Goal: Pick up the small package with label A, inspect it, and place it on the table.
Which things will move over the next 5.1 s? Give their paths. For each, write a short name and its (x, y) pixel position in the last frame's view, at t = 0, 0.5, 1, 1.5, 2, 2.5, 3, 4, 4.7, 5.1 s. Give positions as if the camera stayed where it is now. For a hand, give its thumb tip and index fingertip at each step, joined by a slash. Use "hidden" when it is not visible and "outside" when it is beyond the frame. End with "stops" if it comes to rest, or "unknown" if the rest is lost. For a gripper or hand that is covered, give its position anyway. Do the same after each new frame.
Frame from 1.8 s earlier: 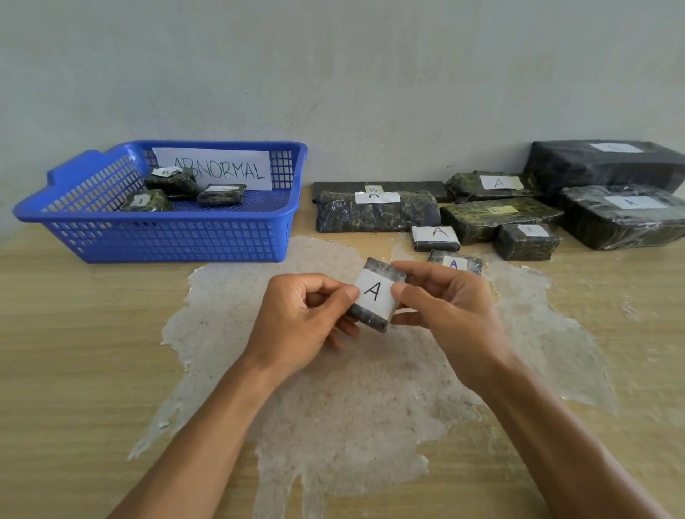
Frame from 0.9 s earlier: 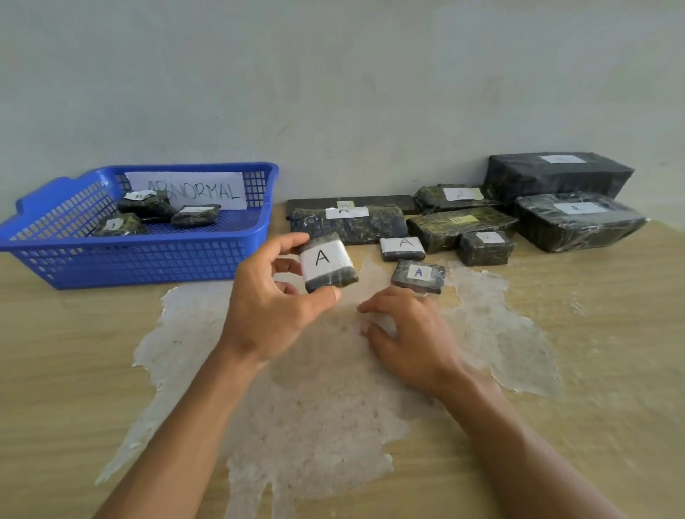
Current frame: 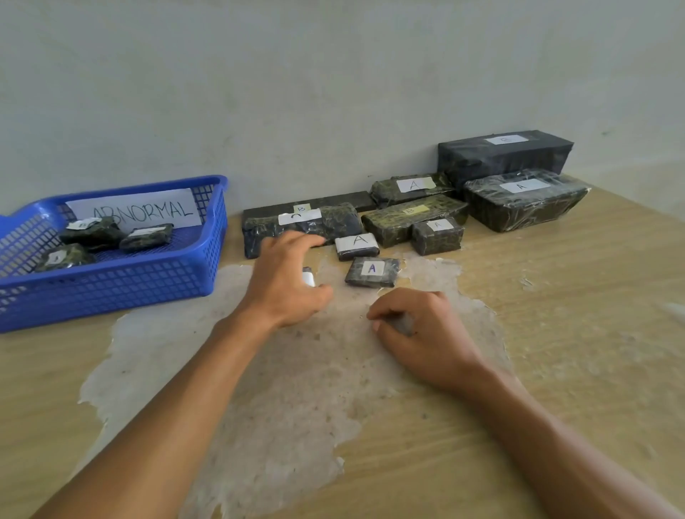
small flat dark package with blue A label: (372, 272) (384, 289) (398, 292) (396, 303) (399, 305) (397, 302) (382, 284) (387, 287) (383, 289) (388, 293)
left hand: (331, 288)/(322, 236) (399, 309)/(383, 282) (384, 275)/(374, 259) (380, 281)/(386, 286) (383, 290)/(390, 288) (377, 292)/(385, 283) (366, 292)/(370, 279) (392, 310)/(371, 266) (374, 295)/(366, 266) (374, 289)/(377, 283)
right hand: (381, 320)/(369, 315) (415, 282)/(414, 272) (421, 274)/(408, 276) (411, 276)/(401, 285) (403, 277)/(403, 289) (417, 276)/(407, 286) (405, 289)/(399, 289) (397, 299)/(398, 291) (397, 300)/(395, 272) (399, 291)/(395, 282)

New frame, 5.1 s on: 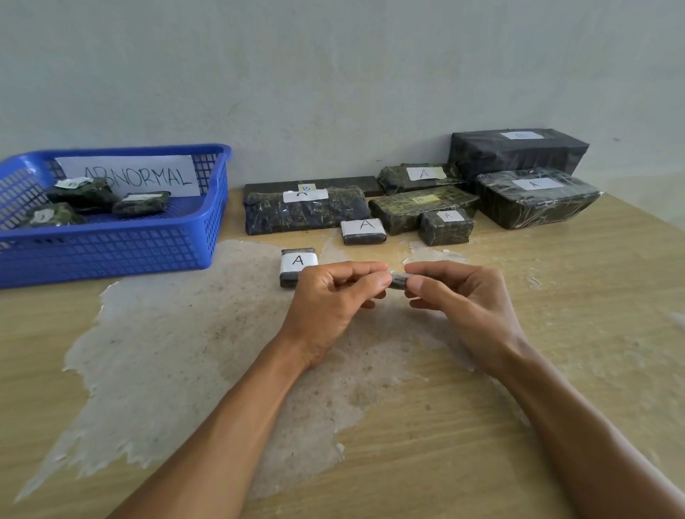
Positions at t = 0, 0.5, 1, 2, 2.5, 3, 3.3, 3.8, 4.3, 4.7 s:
left hand: (384, 275)/(386, 269) (381, 266)/(387, 271) (376, 270)/(383, 274) (379, 279)/(391, 276) (380, 291)/(390, 265) (381, 295)/(373, 244) (383, 301)/(368, 241) (391, 283)/(377, 258) (388, 273)/(393, 275) (374, 278)/(383, 291)
right hand: (410, 279)/(405, 269) (425, 262)/(402, 270) (415, 269)/(402, 291) (408, 274)/(402, 283) (423, 270)/(404, 283) (413, 283)/(405, 256) (411, 293)/(417, 245) (409, 281)/(412, 261) (420, 260)/(403, 269) (422, 261)/(410, 289)

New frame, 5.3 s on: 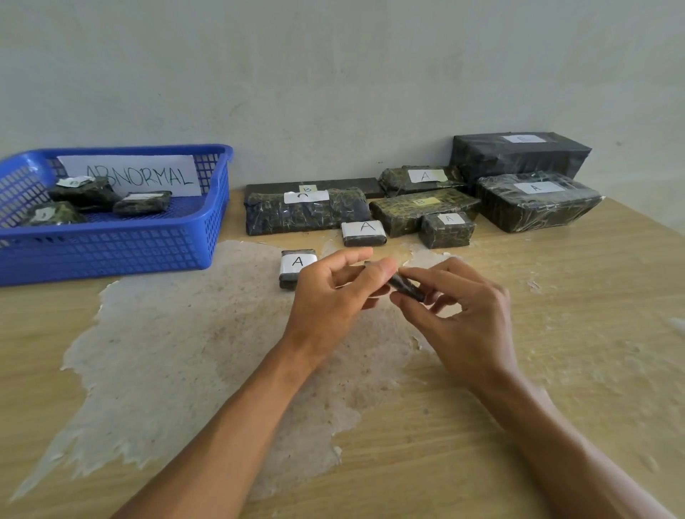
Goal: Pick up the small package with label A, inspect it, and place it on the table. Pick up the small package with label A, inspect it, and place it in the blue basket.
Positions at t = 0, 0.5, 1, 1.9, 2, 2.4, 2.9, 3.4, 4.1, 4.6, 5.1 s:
small dark package with white band marked A: (298, 268) (298, 268) (298, 268) (298, 268) (298, 268) (298, 268) (298, 268) (293, 271) (250, 282) (240, 274) (240, 274)
small flat dark package with blue A label: (400, 282) (390, 281) (393, 280) (399, 278) (393, 280) (395, 280) (363, 306) (353, 288) (299, 272) stops
small dark package with large white A label: (363, 233) (363, 233) (363, 233) (363, 233) (363, 233) (363, 233) (363, 233) (363, 233) (355, 233) (368, 235) (301, 292)
left hand: (392, 266)/(377, 251) (378, 260)/(391, 274) (374, 293)/(378, 259) (391, 278)/(384, 265) (392, 290)/(382, 264) (386, 305)/(379, 251) (350, 293)/(349, 260) (319, 286)/(310, 248) (287, 302)/(262, 240) (253, 276)/(242, 246) (278, 284)/(278, 266)
right hand: (394, 297)/(399, 263) (403, 288)/(393, 268) (389, 305)/(404, 266) (398, 292)/(401, 260) (402, 288)/(407, 252) (398, 306)/(410, 252) (373, 336)/(376, 259) (362, 308)/(379, 256) (330, 260)/(339, 224) (358, 249)/(377, 229) (298, 324)/(294, 264)

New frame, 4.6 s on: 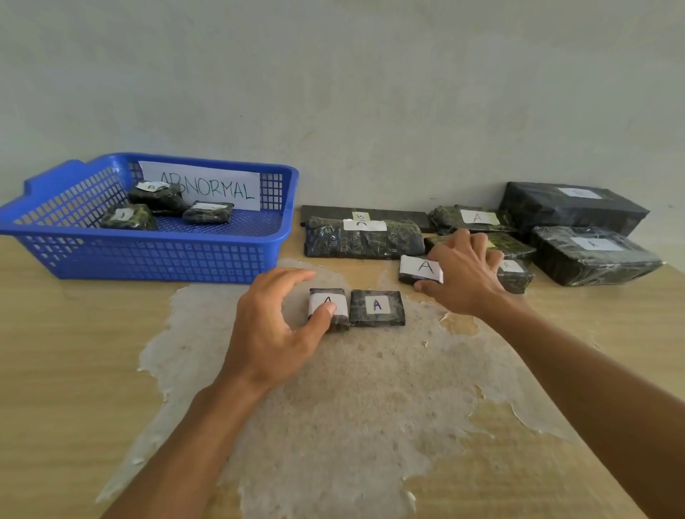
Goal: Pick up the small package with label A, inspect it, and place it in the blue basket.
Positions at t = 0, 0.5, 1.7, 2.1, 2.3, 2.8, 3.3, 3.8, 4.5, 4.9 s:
small dark package with large white A label: (422, 271) (370, 324) (382, 338) (382, 339) (378, 335) (389, 325) (381, 319) (376, 320) (381, 317) (386, 314)
left hand: (330, 304)/(317, 272) (351, 314)/(351, 297) (371, 326)/(378, 323) (374, 323)/(377, 323) (360, 314)/(374, 322) (372, 335)/(381, 308) (366, 329)/(375, 299) (366, 332)/(363, 292) (365, 339)/(362, 285) (366, 322)/(378, 311)
right hand: (414, 284)/(433, 266) (367, 357)/(374, 298) (395, 323)/(393, 319) (395, 320)/(390, 324) (398, 318)/(389, 318) (413, 313)/(401, 316) (397, 330)/(395, 305) (388, 340)/(388, 307) (410, 321)/(397, 308) (401, 334)/(396, 295)

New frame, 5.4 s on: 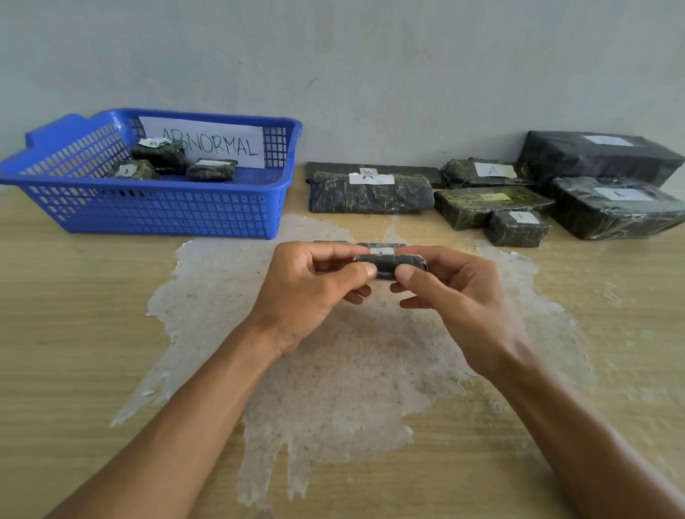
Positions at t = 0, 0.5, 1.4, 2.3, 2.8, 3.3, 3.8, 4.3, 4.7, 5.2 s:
small dark package with large white A label: (390, 265) (392, 273) (384, 284) (384, 271) (379, 264) (385, 263) (397, 251) (391, 266) (396, 271) (392, 272)
left hand: (365, 270)/(372, 254) (377, 271)/(385, 257) (370, 269)/(375, 266) (371, 279)/(371, 245) (362, 278)/(368, 237) (371, 281)/(371, 242) (382, 254)/(379, 234) (369, 264)/(375, 251) (384, 288)/(384, 257) (378, 309)/(377, 230)
right hand: (399, 269)/(394, 255) (416, 247)/(394, 264) (394, 276)/(384, 263) (393, 289)/(389, 257) (389, 289)/(400, 225) (393, 286)/(402, 229) (409, 269)/(417, 239) (404, 276)/(398, 236) (397, 290)/(405, 252) (406, 272)/(402, 249)

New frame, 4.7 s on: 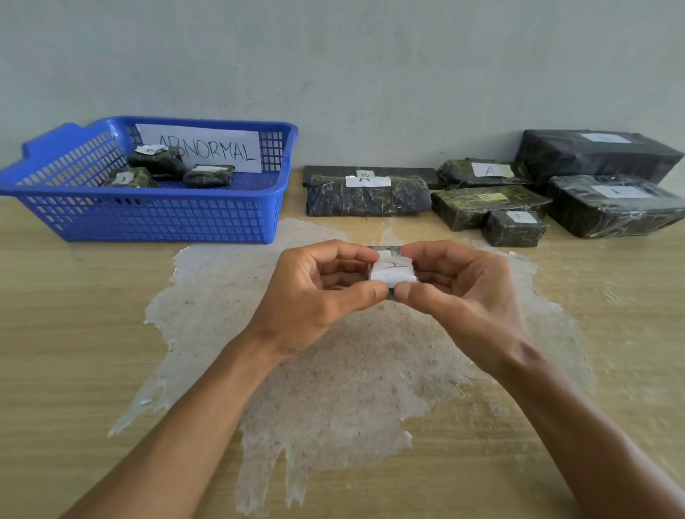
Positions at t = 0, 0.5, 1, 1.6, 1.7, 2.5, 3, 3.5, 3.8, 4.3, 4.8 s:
small dark package with large white A label: (392, 274) (389, 275) (390, 274) (391, 279) (393, 279) (380, 254) (275, 245) (159, 142) (159, 182) (163, 185) (153, 178)
left hand: (380, 291)/(380, 261) (376, 312)/(373, 233) (372, 267)/(379, 267) (370, 279)/(378, 266) (374, 281)/(380, 268) (349, 250)/(366, 251) (252, 256)/(261, 264) (115, 268)/(126, 246) (115, 268)/(132, 245) (113, 268)/(130, 244) (158, 280)/(174, 272)
right hand: (394, 293)/(401, 255) (403, 275)/(399, 252) (389, 294)/(395, 261) (401, 283)/(390, 269) (403, 282)/(390, 270) (396, 276)/(404, 234) (297, 278)/(308, 228) (197, 165)/(221, 160) (206, 194)/(201, 180) (188, 197)/(200, 174) (309, 186)/(307, 176)

